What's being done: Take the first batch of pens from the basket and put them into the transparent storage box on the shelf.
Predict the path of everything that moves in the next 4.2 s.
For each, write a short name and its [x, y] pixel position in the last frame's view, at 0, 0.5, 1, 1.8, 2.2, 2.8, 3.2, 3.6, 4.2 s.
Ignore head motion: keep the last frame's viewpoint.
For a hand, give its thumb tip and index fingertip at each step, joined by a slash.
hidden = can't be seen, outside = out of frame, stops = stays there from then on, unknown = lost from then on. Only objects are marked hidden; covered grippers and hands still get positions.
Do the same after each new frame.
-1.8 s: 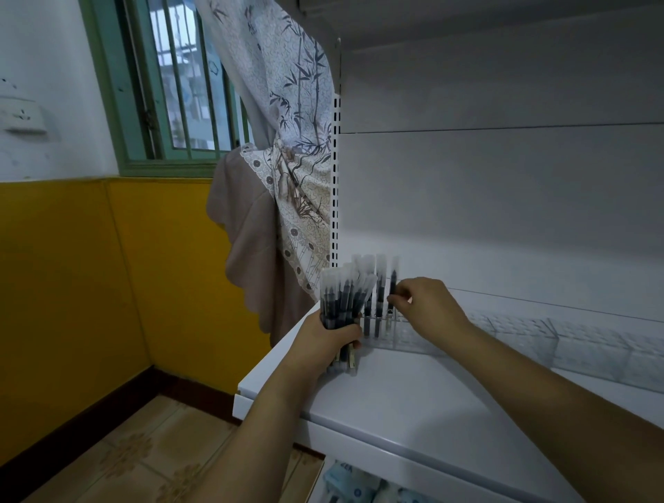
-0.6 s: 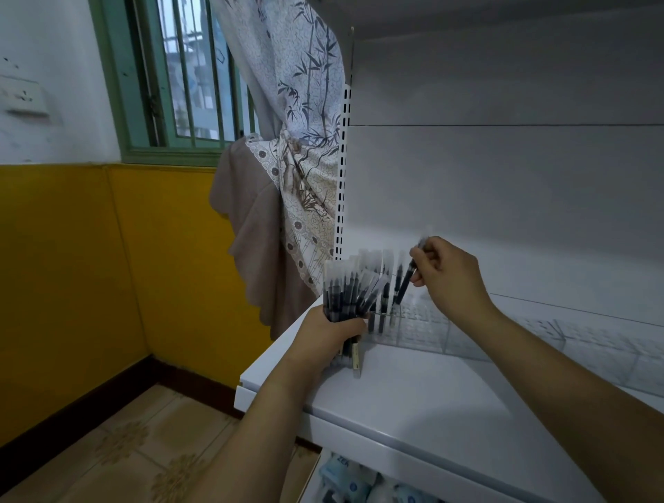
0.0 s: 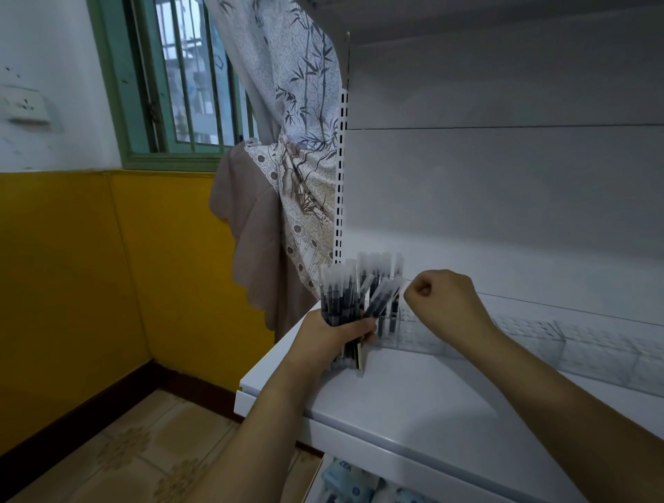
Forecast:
black pen with clear cap: [379, 304] [413, 271] [402, 275] hidden hidden hidden hidden hidden hidden
black pen with clear cap: hidden hidden hidden [392, 290] [422, 276] [408, 295] [408, 295] [408, 295] hidden
black pen with clear cap: hidden hidden hidden hidden hidden hidden [397, 292] [427, 280] [409, 296]
left hand: [370, 319]/[368, 316] [366, 316]/[362, 308] [364, 315]/[364, 314] [368, 322]/[369, 318] [360, 304]/[363, 318] [369, 315]/[363, 311] [368, 311]/[362, 320] [365, 311]/[359, 324] [364, 306]/[357, 325]
right hand: [406, 289]/[408, 302] [416, 249]/[414, 263] [402, 253]/[411, 269] [396, 271]/[399, 272] [429, 263]/[428, 266] [421, 270]/[426, 280] [401, 257]/[399, 266] [439, 258]/[434, 266] [403, 278]/[417, 290]

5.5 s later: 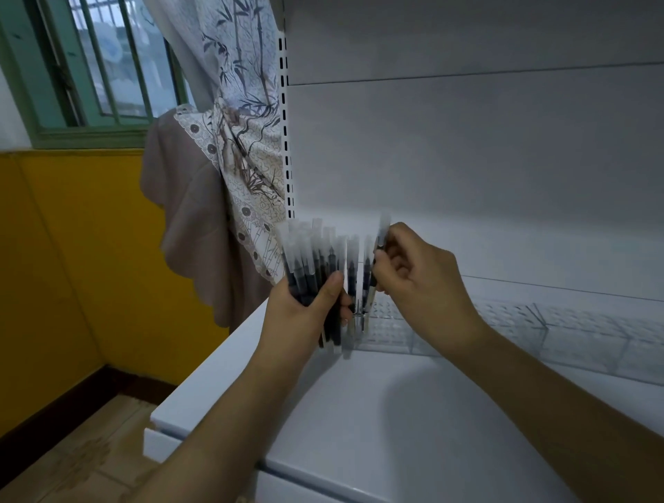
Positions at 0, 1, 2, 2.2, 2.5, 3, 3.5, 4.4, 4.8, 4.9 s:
first bunch of black pens: [314, 285] [334, 304] [324, 302] [328, 303] [332, 308] [337, 309] [336, 309] [342, 309] [338, 310] [336, 307]
black pen with clear cap: hidden hidden hidden hidden hidden [422, 261] [395, 263] hidden hidden hidden
black pen with clear cap: hidden hidden hidden hidden hidden hidden hidden [367, 299] [413, 267] [403, 271]
left hand: [338, 276]/[340, 283] [361, 301]/[365, 293] [346, 282]/[343, 305] [352, 287]/[348, 308] [361, 298]/[357, 311] [368, 305]/[368, 318] [362, 294]/[351, 329] [375, 309]/[373, 324] [369, 301]/[351, 332] [364, 296]/[350, 331]
right hand: [377, 251]/[378, 259] [362, 272]/[362, 282] [380, 248]/[375, 268] [378, 254]/[377, 277] [401, 244]/[401, 263] [449, 216]/[438, 226] [414, 229]/[405, 234] [375, 264]/[377, 273] [434, 226]/[425, 236] [418, 234]/[411, 241]

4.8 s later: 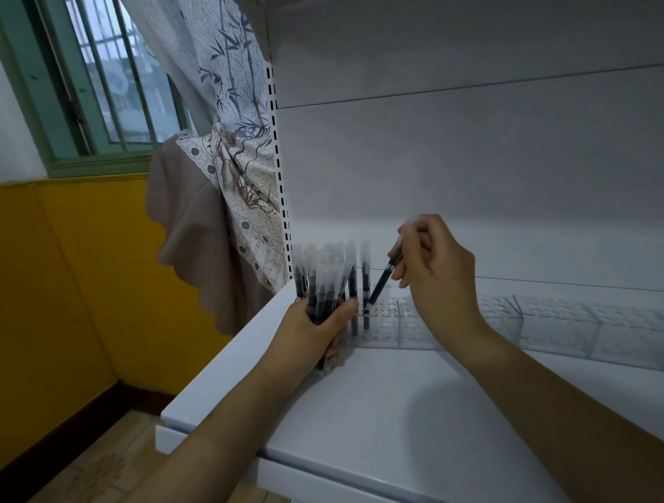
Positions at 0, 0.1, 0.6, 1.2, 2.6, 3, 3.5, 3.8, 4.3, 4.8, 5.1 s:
black pen with clear cap: [390, 267] [382, 270] [371, 285] [367, 291] hidden hidden hidden hidden hidden hidden hidden
black pen with clear cap: hidden hidden hidden hidden hidden [397, 257] [388, 267] [379, 283] [379, 290] [379, 290] hidden
black pen with clear cap: hidden hidden hidden hidden hidden hidden hidden hidden hidden [408, 261] [389, 271]
left hand: [352, 299]/[338, 329] [347, 294]/[337, 328] [343, 299]/[341, 328] [352, 298]/[352, 320] [346, 295]/[357, 310] [348, 296]/[360, 305] [345, 291]/[354, 330] [351, 294]/[358, 324] [346, 295]/[362, 304] [351, 299]/[369, 295] [348, 300]/[367, 306]
right hand: [406, 228]/[400, 237] [392, 236]/[388, 243] [375, 253]/[379, 269] [357, 264]/[376, 288] [367, 251]/[377, 274] [414, 221]/[405, 239] [392, 238]/[394, 251] [372, 255]/[380, 266] [377, 245]/[386, 270] [420, 222]/[415, 241] [392, 241]/[394, 258]

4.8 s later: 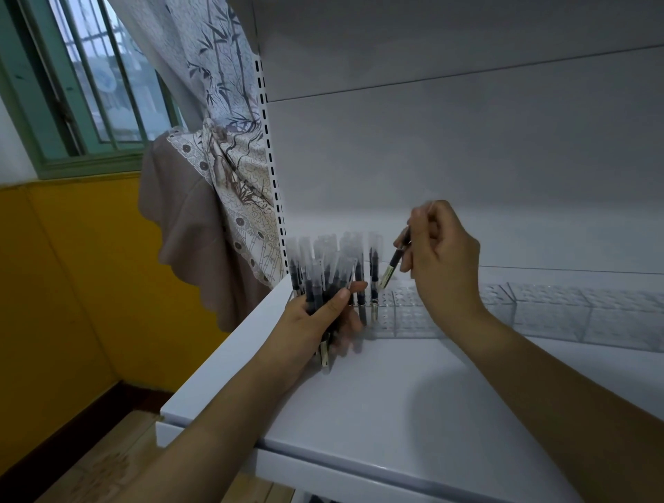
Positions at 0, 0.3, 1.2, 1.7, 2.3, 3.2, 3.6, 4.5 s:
black pen with clear cap: [400, 251] [383, 262] [375, 285] [375, 285] [375, 285] hidden hidden hidden
black pen with clear cap: hidden hidden [346, 289] [404, 252] [385, 276] [385, 276] hidden hidden
black pen with clear cap: hidden hidden hidden hidden hidden [401, 255] [385, 277] hidden
left hand: [345, 291]/[364, 286] [343, 291]/[362, 297] [347, 292]/[356, 306] [335, 282]/[351, 308] [342, 292]/[354, 304] [340, 291]/[353, 296] [334, 286]/[354, 296] [343, 294]/[358, 302]
right hand: [411, 211]/[407, 231] [384, 232]/[387, 249] [348, 255]/[360, 269] [416, 213]/[408, 223] [391, 230]/[396, 255] [416, 213]/[415, 241] [378, 244]/[393, 266] [437, 205]/[424, 219]

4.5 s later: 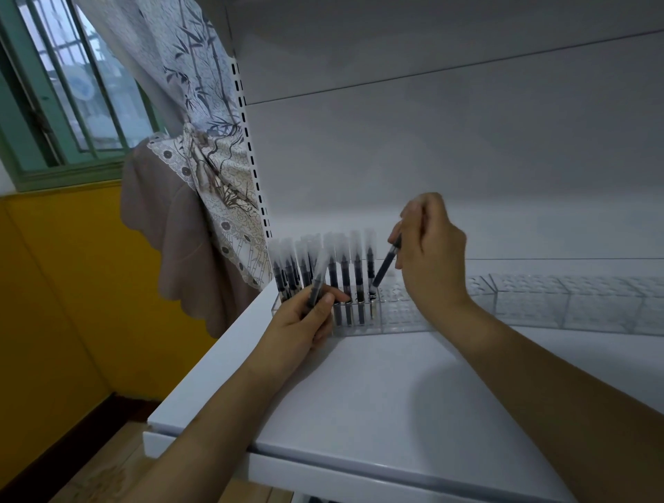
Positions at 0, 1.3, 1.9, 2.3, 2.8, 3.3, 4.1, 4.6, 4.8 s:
black pen with clear cap: [391, 254] [372, 282] [372, 282] [372, 282] [372, 282] hidden hidden hidden hidden
black pen with clear cap: hidden [323, 288] [367, 247] [391, 249] [383, 274] [383, 274] hidden hidden hidden
black pen with clear cap: hidden hidden hidden [321, 294] [328, 290] [369, 259] [387, 257] [380, 270] [380, 270]
left hand: [328, 294]/[344, 300] [319, 286]/[323, 307] [324, 288]/[325, 309] [324, 298]/[331, 308] [332, 294]/[345, 302] [344, 300]/[357, 304] [346, 319]/[367, 298] [344, 315]/[368, 298] [341, 316]/[365, 297]
right hand: [414, 201]/[403, 216] [365, 244]/[405, 273] [400, 201]/[395, 215] [397, 214]/[392, 226] [390, 205]/[390, 222] [394, 199]/[394, 219] [378, 228]/[386, 246] [392, 231]/[415, 271] [387, 274]/[407, 287]

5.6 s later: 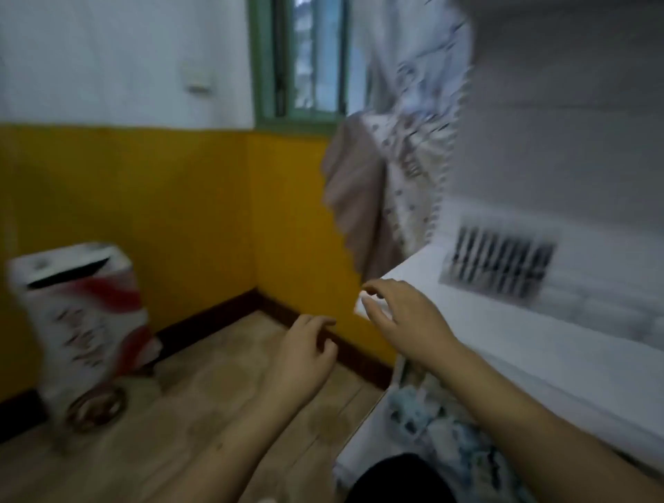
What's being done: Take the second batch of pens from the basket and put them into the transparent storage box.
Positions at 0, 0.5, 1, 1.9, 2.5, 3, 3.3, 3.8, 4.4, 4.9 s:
second bunch of black pens: hidden outside outside outside outside [242, 464] [246, 349] [492, 243] [552, 267] [548, 274]
left hand: [333, 333]/[339, 313] outside/[194, 502] outside outside outside [255, 454]/[253, 455] [269, 341]/[266, 336] [501, 248]/[485, 231] [557, 276]/[552, 266] [566, 282]/[549, 271]
right hand: [363, 295]/[361, 287] [250, 429]/[256, 420] outside outside outside [239, 482]/[241, 466] [252, 367]/[258, 346] [464, 275]/[485, 241] [532, 291]/[571, 256] [559, 296]/[555, 283]

